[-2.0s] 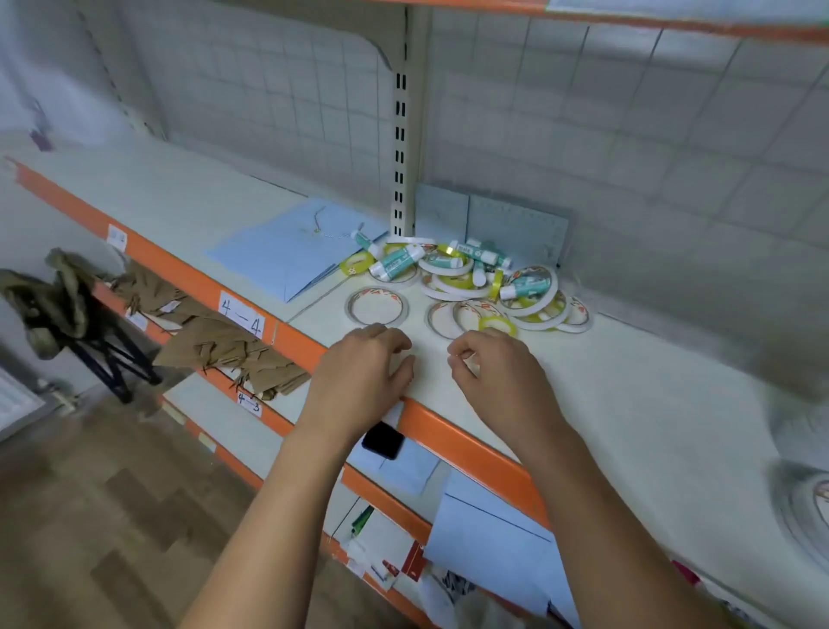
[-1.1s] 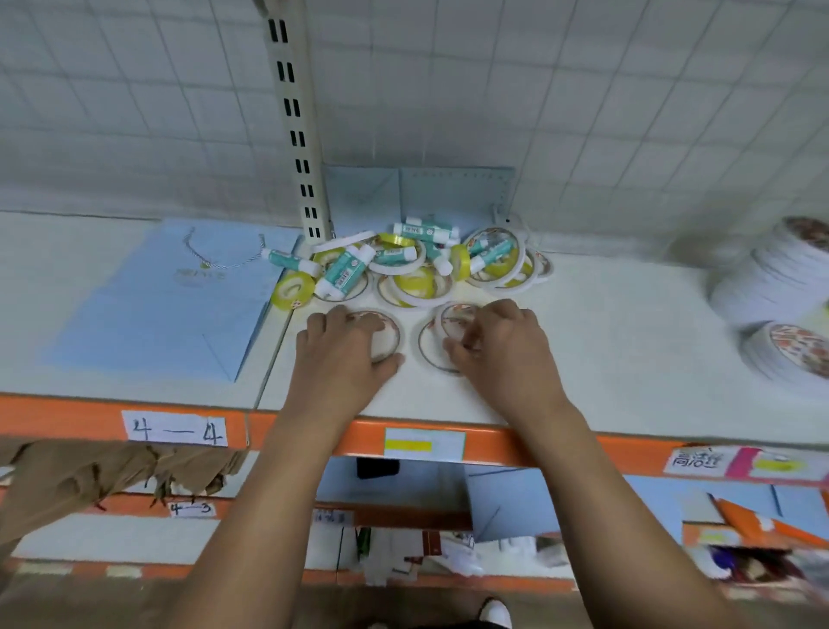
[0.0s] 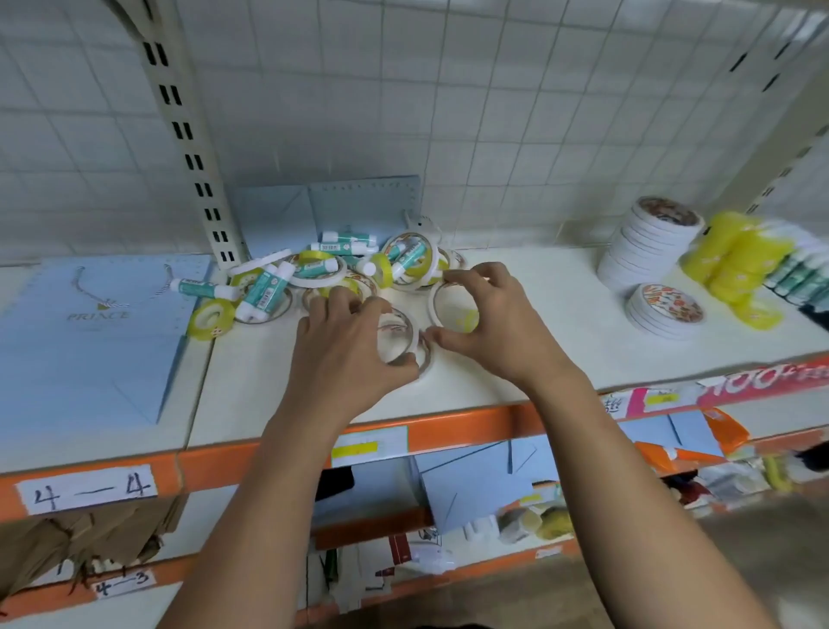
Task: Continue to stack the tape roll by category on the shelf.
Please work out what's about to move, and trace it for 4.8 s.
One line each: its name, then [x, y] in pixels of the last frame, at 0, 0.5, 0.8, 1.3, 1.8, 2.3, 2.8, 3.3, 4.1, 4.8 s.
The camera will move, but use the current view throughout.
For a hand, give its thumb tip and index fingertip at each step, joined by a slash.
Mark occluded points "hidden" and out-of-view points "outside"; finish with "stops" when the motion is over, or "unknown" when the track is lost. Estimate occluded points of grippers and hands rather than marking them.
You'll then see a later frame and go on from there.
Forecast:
white tape roll: [392, 335] [584, 313] [642, 298] [671, 280] [695, 297] [687, 295] [680, 297] stops
white tape roll: [455, 307] [648, 313] [688, 297] [690, 297] [697, 307] hidden hidden hidden hidden hidden
white tape roll: [408, 354] [408, 354] [408, 354] [408, 354] [408, 354] [408, 354] [408, 354] [408, 354] [406, 346] [394, 315]
left hand: [415, 355]/[388, 310] [599, 338]/[577, 296] [652, 317]/[628, 280] [689, 300]/[653, 260] [720, 326]/[666, 266] [700, 329]/[655, 300] [692, 330]/[649, 301] [650, 308]/[611, 281] [448, 351]/[402, 309] [423, 328]/[396, 286]
right hand: [426, 335]/[445, 277] [619, 332]/[629, 289] [665, 319]/[678, 284] [669, 332]/[667, 266] [699, 329]/[683, 291] [705, 332]/[687, 308] [693, 334]/[681, 307] [683, 292]/[666, 265] [441, 318]/[437, 304] [396, 285]/[395, 236]

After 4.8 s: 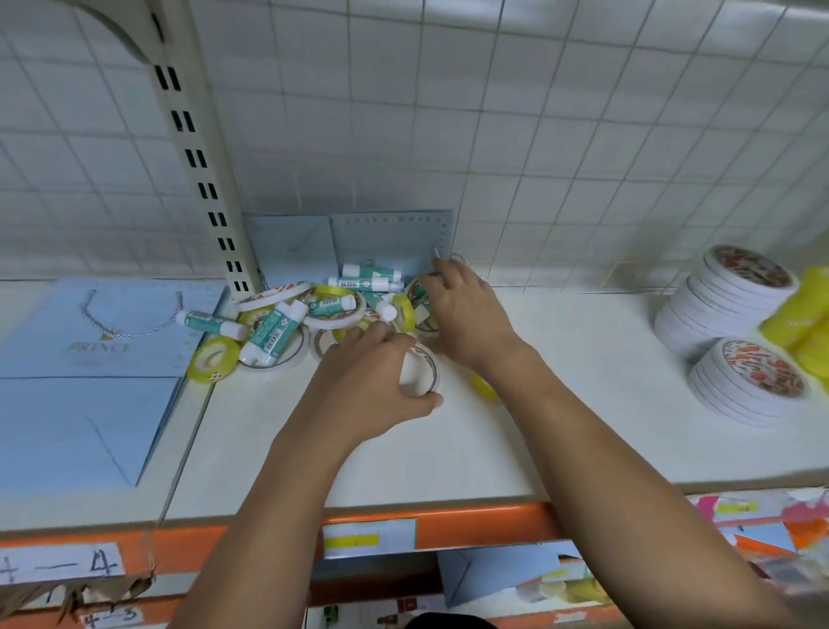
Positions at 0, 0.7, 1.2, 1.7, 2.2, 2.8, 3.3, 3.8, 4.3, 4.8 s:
white tape roll: [413, 370] [492, 366] [674, 367] [736, 357] [786, 362] [775, 361] [762, 361] [772, 362] stops
white tape roll: [422, 298] [546, 335] [738, 352] [763, 362] [771, 370] hidden hidden hidden hidden hidden
left hand: [444, 394]/[418, 337] [519, 390]/[494, 336] [707, 393]/[673, 340] [779, 386]/[730, 334] outside/[760, 341] [827, 406]/[741, 360] [795, 402]/[721, 372] [800, 405]/[724, 369] [705, 391]/[666, 370] [476, 389]/[450, 375]
right hand: [419, 331]/[421, 276] [537, 370]/[542, 313] [740, 384]/[736, 329] [766, 399]/[758, 333] [797, 407]/[779, 360] [802, 409]/[780, 377] [789, 416]/[780, 377] [793, 419]/[788, 379] [759, 359]/[733, 339] [503, 376]/[492, 369]

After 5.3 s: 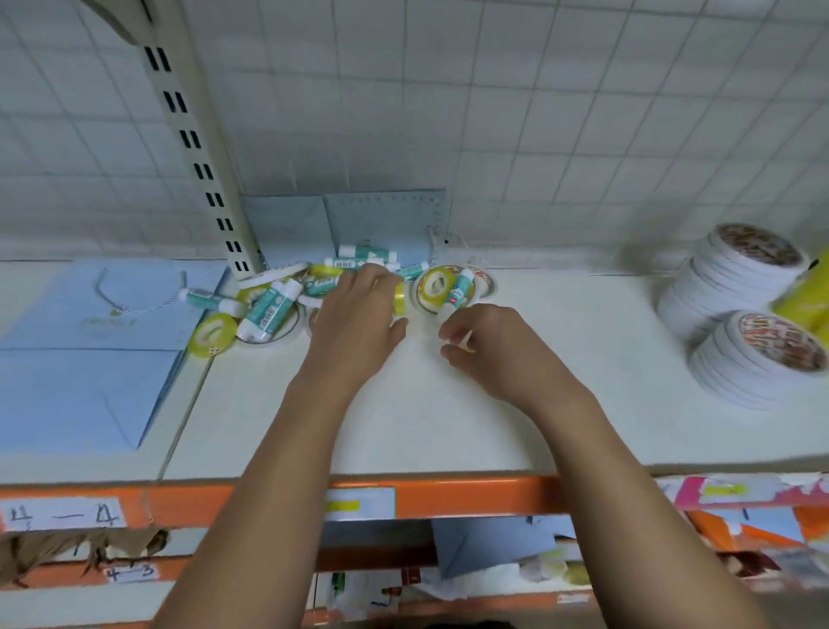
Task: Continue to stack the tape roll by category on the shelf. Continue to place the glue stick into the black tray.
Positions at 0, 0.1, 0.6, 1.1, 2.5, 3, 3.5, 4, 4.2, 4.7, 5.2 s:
small yellow tape roll: [472, 345] [470, 342] [484, 356] [647, 402] outside outside outside outside hidden hidden hidden
small yellow tape roll: [399, 297] [398, 295] [419, 297] [585, 373] outside outside outside stops
left hand: [401, 317]/[393, 275] [398, 308]/[393, 261] [433, 310]/[427, 264] [619, 394]/[608, 348] outside outside outside outside outside [745, 485]/[684, 457] [435, 529]/[403, 496]
right hand: [447, 349]/[443, 336] [453, 346]/[449, 330] [470, 371]/[472, 333] [642, 421]/[633, 373] outside outside outside outside outside [767, 471]/[728, 442] [456, 486]/[433, 461]

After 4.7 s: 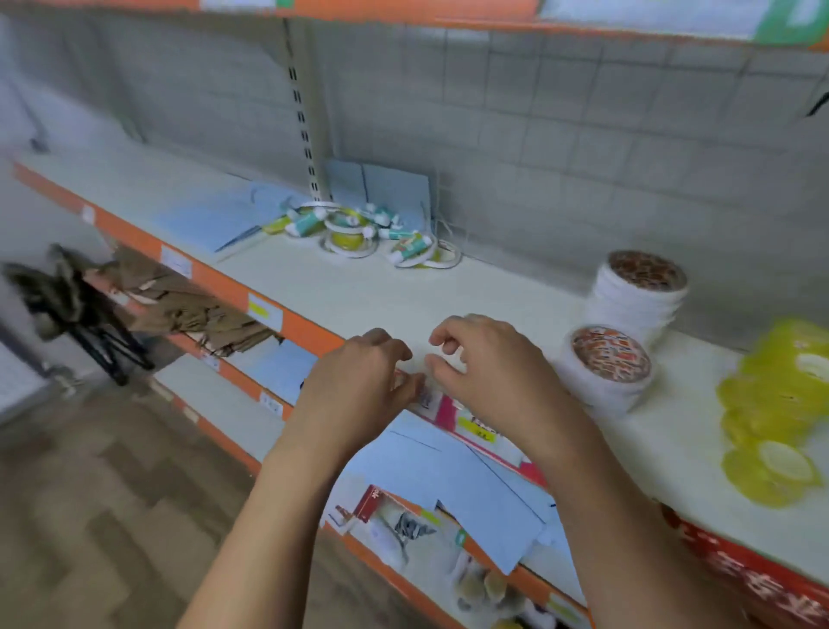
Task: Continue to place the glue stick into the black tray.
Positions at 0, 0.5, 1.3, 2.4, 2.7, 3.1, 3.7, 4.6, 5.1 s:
green and white glue stick: [301, 223] [301, 223] [301, 223] [314, 216] [332, 257] [436, 372] [713, 594] outside outside
green and white glue stick: [311, 224] [311, 224] [302, 225] [324, 230] [354, 276] [462, 407] outside outside outside
left hand: [423, 369]/[412, 348] [258, 301]/[264, 292] [262, 230]/[267, 227] [301, 219]/[313, 208] [319, 257]/[331, 249] [418, 365]/[433, 359] [687, 575]/[733, 576] outside outside
right hand: [426, 354]/[428, 339] [282, 293]/[287, 285] [306, 224]/[298, 216] [314, 234]/[323, 220] [345, 282]/[355, 267] [449, 420]/[466, 401] outside outside outside

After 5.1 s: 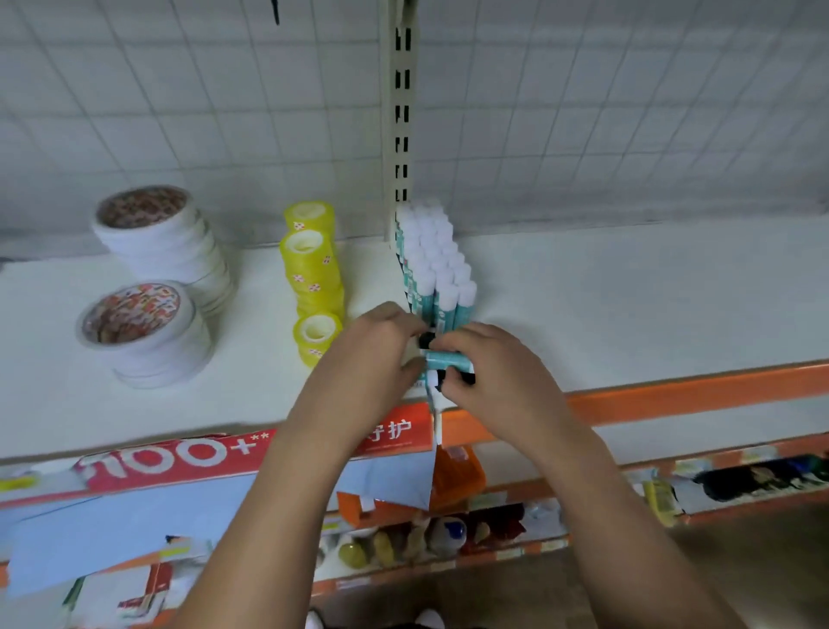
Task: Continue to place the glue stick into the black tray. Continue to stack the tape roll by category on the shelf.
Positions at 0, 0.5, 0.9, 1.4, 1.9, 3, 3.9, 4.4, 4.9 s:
green and white glue stick: [425, 380] [417, 400] [417, 400] [417, 400] [415, 403] [446, 347] [468, 321] stops
green and white glue stick: [449, 362] [433, 326] [425, 308] [428, 314] [428, 312] [428, 312] [428, 312] [428, 312] hidden
left hand: [419, 361]/[430, 329] [419, 347]/[421, 332] [426, 333]/[416, 322] [427, 337]/[417, 331] [422, 387]/[424, 384] [412, 339]/[408, 330] [452, 366]/[442, 359] [447, 365]/[439, 350] [267, 385]/[265, 380]
right hand: [447, 369]/[430, 340] [457, 351]/[458, 312] [462, 356]/[449, 361] [465, 359]/[442, 351] [467, 359]/[451, 362] [460, 361]/[451, 339] [463, 339]/[470, 332] [460, 344]/[470, 339] [296, 371]/[290, 365]

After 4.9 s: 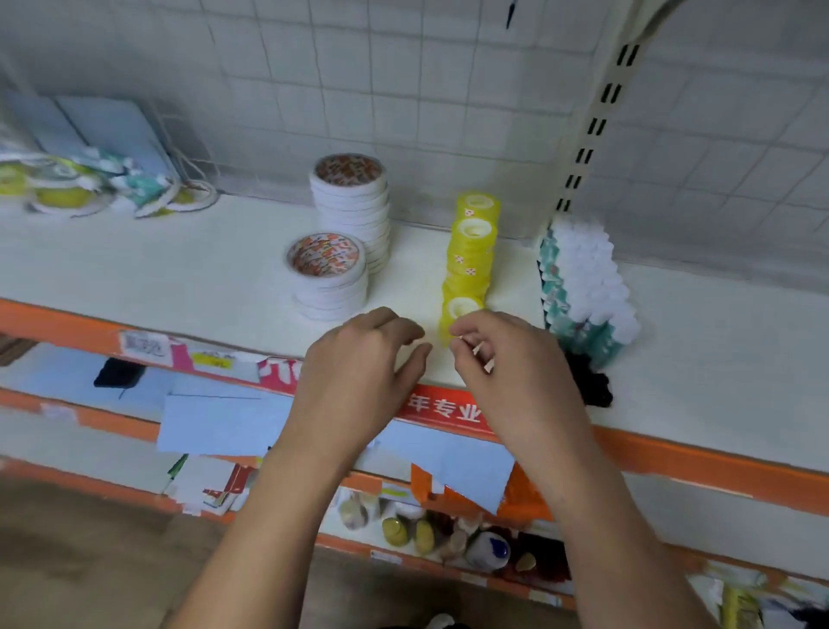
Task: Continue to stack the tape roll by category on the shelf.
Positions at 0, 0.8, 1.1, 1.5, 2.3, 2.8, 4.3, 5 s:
green and white glue stick: [140, 196] [140, 196] [140, 196] [140, 196] [99, 188] [108, 213] [519, 481] [577, 375]
green and white glue stick: hidden hidden hidden [8, 159] [64, 174] [27, 173] [454, 419] [529, 376]
left hand: [428, 343]/[422, 339] outside outside [9, 213]/[26, 210] [73, 185]/[99, 176] [57, 190]/[85, 179] [468, 413]/[493, 400] [536, 380]/[553, 372]
right hand: [455, 339]/[449, 332] outside outside [73, 204]/[66, 197] [82, 185]/[90, 185] [77, 202]/[100, 202] [497, 482]/[515, 449] [565, 373]/[571, 356]

